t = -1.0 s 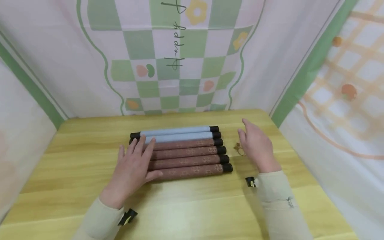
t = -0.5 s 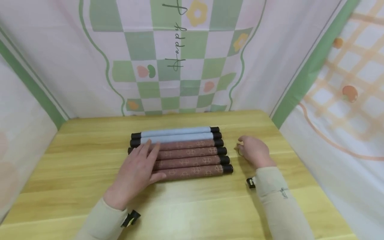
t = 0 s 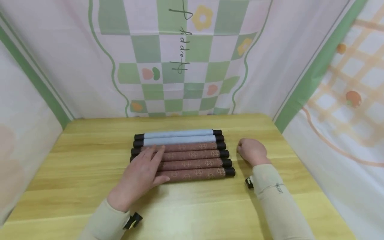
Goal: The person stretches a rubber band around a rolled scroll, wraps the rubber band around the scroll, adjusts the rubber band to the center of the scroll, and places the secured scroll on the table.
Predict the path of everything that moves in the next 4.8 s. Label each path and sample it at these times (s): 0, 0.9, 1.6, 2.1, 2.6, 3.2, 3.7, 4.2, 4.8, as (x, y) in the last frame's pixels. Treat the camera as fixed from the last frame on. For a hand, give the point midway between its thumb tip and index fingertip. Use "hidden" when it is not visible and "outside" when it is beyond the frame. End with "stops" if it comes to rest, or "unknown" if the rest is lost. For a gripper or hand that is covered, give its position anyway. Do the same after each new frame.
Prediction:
left hand: (174, 162) (177, 164) (181, 161) (185, 162) (191, 161) (189, 160) (188, 162) (186, 161) (184, 164)
right hand: (246, 148) (243, 136) (220, 140) (206, 148) (197, 153) (189, 158) (188, 160) (189, 163) (191, 163)

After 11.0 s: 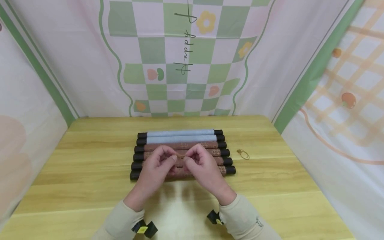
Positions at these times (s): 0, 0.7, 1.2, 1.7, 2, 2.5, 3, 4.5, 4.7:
right hand: (194, 158) (192, 157) (192, 158) (191, 159) (193, 158) (200, 155) (206, 150) (191, 159) (192, 158)

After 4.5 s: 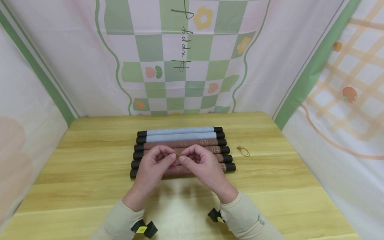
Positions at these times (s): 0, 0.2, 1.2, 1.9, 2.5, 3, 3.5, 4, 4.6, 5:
tan rubber band: (178, 155) (178, 154) (180, 158) (181, 155) (183, 157) (184, 155) (182, 156) (183, 157) (198, 154) (209, 152)
left hand: (182, 155) (180, 154) (184, 154) (181, 153) (183, 157) (194, 157) (188, 156) (190, 157) (200, 159) (200, 164)
right hand: (189, 157) (191, 156) (190, 154) (195, 152) (201, 147) (195, 152) (193, 156) (193, 161) (205, 146) (215, 141)

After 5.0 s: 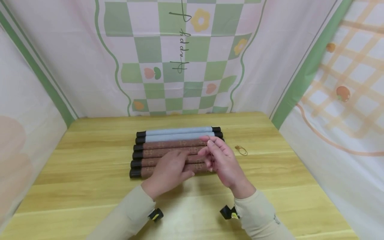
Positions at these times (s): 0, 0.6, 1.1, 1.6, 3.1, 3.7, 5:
brown patterned rolled scroll: (182, 166) (182, 166) (180, 167) (179, 170) (173, 168) (170, 164) (170, 172)
tan rubber band: (207, 151) (207, 150) (208, 151) (207, 151) (219, 148) (225, 148) (214, 161)
left hand: (199, 163) (195, 169) (194, 170) (196, 175) (191, 162) (190, 162) (202, 168)
right hand: (213, 140) (214, 141) (213, 141) (213, 141) (228, 138) (229, 145) (214, 163)

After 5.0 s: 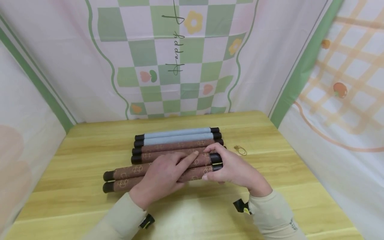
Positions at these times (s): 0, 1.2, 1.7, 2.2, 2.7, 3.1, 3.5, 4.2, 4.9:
brown patterned rolled scroll: (167, 174) (164, 173) (158, 172) (159, 172) (156, 171) (154, 169) (152, 166) (151, 160) (157, 164)
tan rubber band: (211, 162) (199, 161) (194, 158) (193, 159) (195, 160) (193, 163) (191, 161) (191, 157) (192, 156)
left hand: (200, 169) (194, 162) (190, 154) (189, 154) (186, 154) (184, 152) (181, 148) (177, 144) (184, 152)
right hand: (212, 164) (206, 163) (204, 170) (207, 181) (214, 189) (217, 198) (218, 203) (228, 186) (223, 164)

